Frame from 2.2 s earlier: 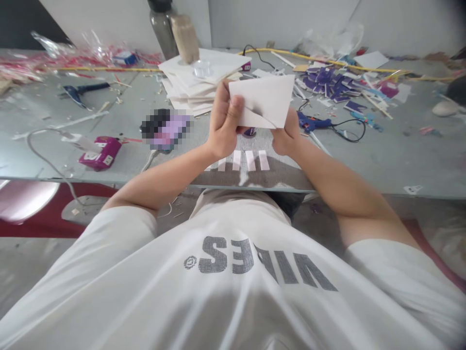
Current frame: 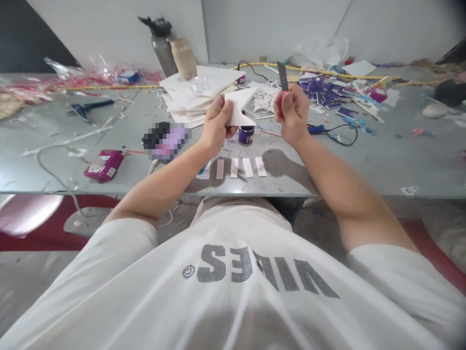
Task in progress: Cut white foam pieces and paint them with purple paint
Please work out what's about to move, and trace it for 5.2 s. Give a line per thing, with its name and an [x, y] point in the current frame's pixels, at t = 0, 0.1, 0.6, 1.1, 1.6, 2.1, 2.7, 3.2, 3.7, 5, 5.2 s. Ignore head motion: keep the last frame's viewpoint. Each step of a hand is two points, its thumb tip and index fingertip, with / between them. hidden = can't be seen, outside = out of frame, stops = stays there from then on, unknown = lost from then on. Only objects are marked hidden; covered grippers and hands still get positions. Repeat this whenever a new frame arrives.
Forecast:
white notched foam piece: [238, 106] [241, 107] [248, 118] [248, 118] [246, 114] [247, 113] [248, 115] [248, 114] [252, 118] [247, 113] [251, 117]
pink craft knife: [285, 89] [275, 103] [256, 118] [254, 118] [255, 121] [264, 123] [256, 123] [270, 119] [279, 117] hidden hidden
left hand: [235, 91]/[232, 104] [237, 93]/[236, 107] [247, 101]/[244, 117] [245, 98]/[243, 113] [243, 93]/[243, 109] [244, 95]/[245, 109] [246, 99]/[242, 113] [247, 99]/[242, 111] [256, 114]/[241, 119] [246, 99]/[241, 109] [253, 104]/[248, 107]
right hand: [282, 99]/[273, 112] [276, 107]/[269, 119] [258, 122]/[253, 136] [254, 124]/[248, 132] [252, 126]/[251, 134] [263, 124]/[254, 132] [252, 126]/[246, 126] [261, 123]/[256, 127] [249, 121]/[255, 124] unknown

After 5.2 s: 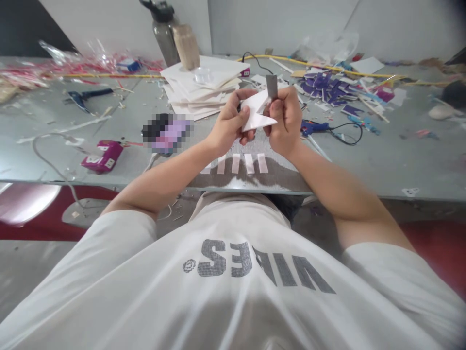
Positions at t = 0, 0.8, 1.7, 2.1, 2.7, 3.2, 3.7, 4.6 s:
white notched foam piece: [255, 111] [257, 113] [255, 113] [254, 112] [251, 109] [248, 100] [237, 105] [249, 119]
pink craft knife: hidden [274, 96] [265, 105] [263, 106] [259, 103] [281, 93] [296, 94] [258, 119]
left hand: [258, 97]/[252, 100] [260, 100]/[257, 98] [255, 96]/[256, 95] [255, 95]/[254, 95] [247, 95]/[252, 100] [243, 93]/[243, 99] [237, 92]/[233, 95] [251, 105]/[250, 119]

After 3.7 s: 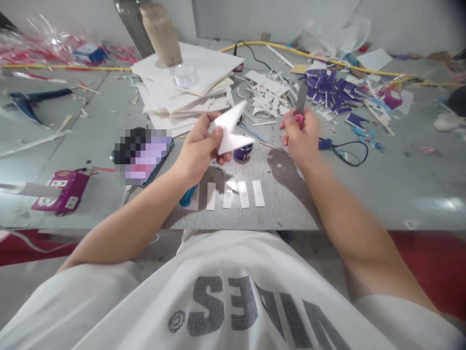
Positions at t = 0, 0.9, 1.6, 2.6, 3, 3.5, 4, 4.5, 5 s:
white notched foam piece: [229, 131] [244, 154] [244, 152] [241, 152] [236, 144] [234, 143] [237, 148] stops
pink craft knife: [299, 113] [255, 152] [254, 148] [254, 148] [263, 152] [257, 159] [254, 161] stops
left hand: [228, 119]/[224, 116] [246, 142]/[245, 146] [242, 141]/[245, 146] [243, 151]/[246, 142] [237, 146]/[237, 132] [233, 150]/[235, 130] [234, 153]/[238, 135] [234, 160]/[241, 133] [235, 161]/[243, 132]
right hand: [280, 110]/[283, 123] [254, 149]/[245, 163] [253, 143]/[245, 160] [251, 147]/[246, 160] [258, 153]/[245, 157] [254, 165]/[238, 158] [254, 163]/[238, 160] [257, 164]/[239, 157] [256, 166]/[238, 163]

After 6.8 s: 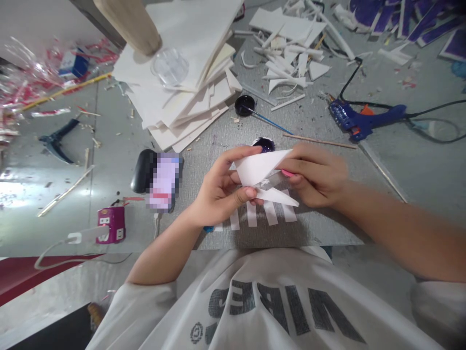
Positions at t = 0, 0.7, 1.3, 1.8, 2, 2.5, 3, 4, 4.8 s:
white notched foam piece: [259, 175] [259, 172] [257, 165] [256, 168] [263, 170] [260, 167] [256, 165] [268, 178] [261, 178]
pink craft knife: [283, 174] [286, 171] [287, 165] [292, 153] [290, 167] [314, 156] [316, 119] [297, 149] [285, 161]
left hand: [258, 197]/[255, 153] [261, 193]/[256, 149] [259, 181]/[254, 148] [257, 182]/[252, 154] [259, 186]/[258, 155] [258, 179]/[256, 148] [261, 177]/[255, 146] [273, 189]/[269, 161] [262, 187]/[266, 153]
right hand: [282, 181]/[263, 172] [287, 180]/[267, 171] [285, 172]/[270, 165] [266, 170]/[265, 168] [258, 178]/[261, 178] [277, 155]/[282, 165] [315, 122]/[296, 127] [292, 152]/[288, 175] [281, 170]/[281, 195]

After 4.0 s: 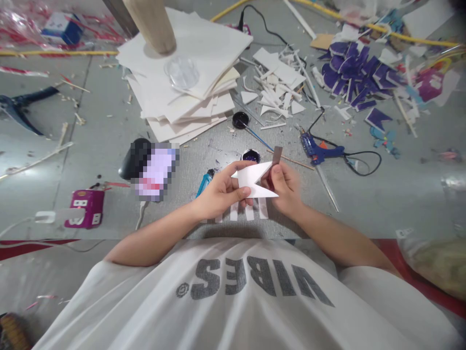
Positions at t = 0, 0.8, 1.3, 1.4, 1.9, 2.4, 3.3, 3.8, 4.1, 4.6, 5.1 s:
white notched foam piece: [253, 181] [249, 180] [251, 190] [253, 193] [255, 192] [254, 187] [254, 187] [253, 187] [252, 186] [254, 189] [251, 178]
pink craft knife: [276, 163] [267, 171] [267, 182] [269, 185] [276, 181] [269, 180] [266, 181] [263, 184] [261, 184] [263, 188] [308, 138]
left hand: [257, 188]/[255, 168] [250, 185]/[254, 162] [256, 191]/[258, 171] [259, 195]/[262, 176] [259, 196]/[266, 175] [257, 193]/[262, 169] [260, 193]/[264, 170] [258, 193]/[264, 169] [258, 191]/[264, 168] [260, 194]/[267, 171] [254, 186]/[256, 162]
right hand: [273, 165]/[267, 182] [264, 176]/[260, 196] [264, 185]/[264, 203] [266, 186]/[268, 204] [269, 187]/[261, 195] [261, 188]/[253, 201] [259, 186]/[252, 201] [259, 189]/[251, 203] [259, 190]/[250, 201] [259, 188]/[257, 204] [284, 140]/[296, 152]

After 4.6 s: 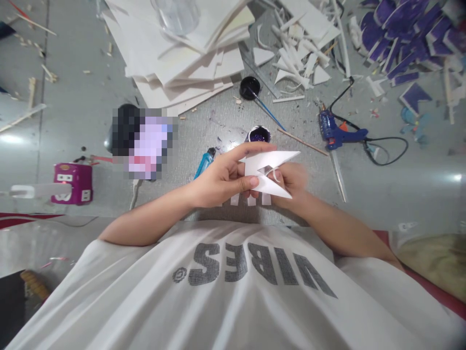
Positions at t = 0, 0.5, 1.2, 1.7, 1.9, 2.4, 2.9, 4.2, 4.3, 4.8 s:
white notched foam piece: [261, 173] [259, 160] [243, 139] [263, 167] [284, 195] [295, 169] [291, 170] [289, 174] stops
pink craft knife: [268, 172] [326, 117] [291, 143] [287, 152] [284, 151] [284, 151] [284, 151] [286, 153] [285, 152] [282, 152]
left hand: [270, 180]/[278, 152] [263, 170]/[265, 142] [247, 150]/[241, 117] [256, 180]/[259, 149] [269, 200]/[276, 173] [259, 197]/[271, 171] [239, 210]/[280, 196] [258, 201]/[271, 192] [258, 200]/[271, 194] [259, 200]/[275, 194]
right hand: [266, 173]/[260, 189] [300, 117]/[310, 133] [294, 144]/[288, 152] [290, 159]/[283, 148] [291, 194]/[290, 169] [303, 166]/[299, 160] [302, 166]/[290, 158] [304, 160]/[296, 152] [305, 155]/[296, 148] [292, 149]/[287, 155]

